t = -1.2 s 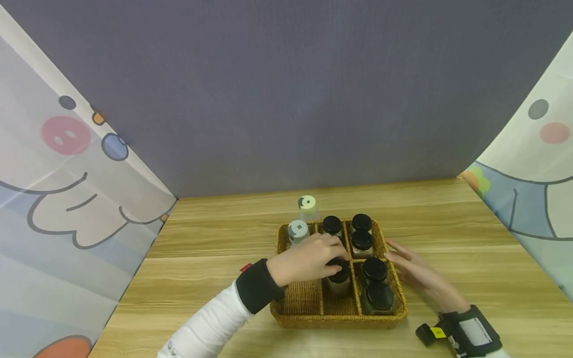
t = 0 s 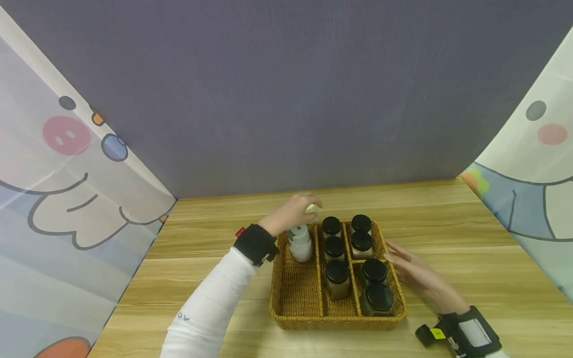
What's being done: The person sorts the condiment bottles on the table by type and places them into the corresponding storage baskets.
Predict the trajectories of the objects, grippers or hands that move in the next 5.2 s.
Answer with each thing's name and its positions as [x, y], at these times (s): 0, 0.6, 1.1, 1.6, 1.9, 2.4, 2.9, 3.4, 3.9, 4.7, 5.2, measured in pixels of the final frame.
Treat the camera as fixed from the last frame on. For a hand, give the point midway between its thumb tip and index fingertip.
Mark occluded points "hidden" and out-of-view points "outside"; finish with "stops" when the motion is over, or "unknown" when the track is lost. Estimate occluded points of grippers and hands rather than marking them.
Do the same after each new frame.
clear shaker bottle with pale green cap: [310, 211] [308, 210] [309, 211] [309, 210] [309, 210] [309, 210] [309, 211] [307, 212] [303, 206] [300, 198] [302, 196]
left hand: [322, 214] [314, 208] [313, 207] [313, 207] [313, 207] [313, 208] [313, 213] [310, 213] [304, 200] [303, 191] [306, 191]

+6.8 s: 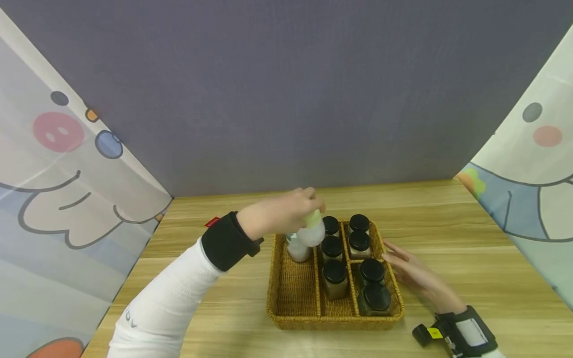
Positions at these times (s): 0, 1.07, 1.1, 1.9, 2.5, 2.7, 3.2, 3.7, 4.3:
clear shaker bottle with pale green cap: [312, 228] [303, 252] [303, 252] [300, 261] [300, 262] [300, 264] [300, 268] stops
left hand: [312, 223] [304, 248] [304, 248] [301, 257] [300, 260] [300, 263] [300, 266] stops

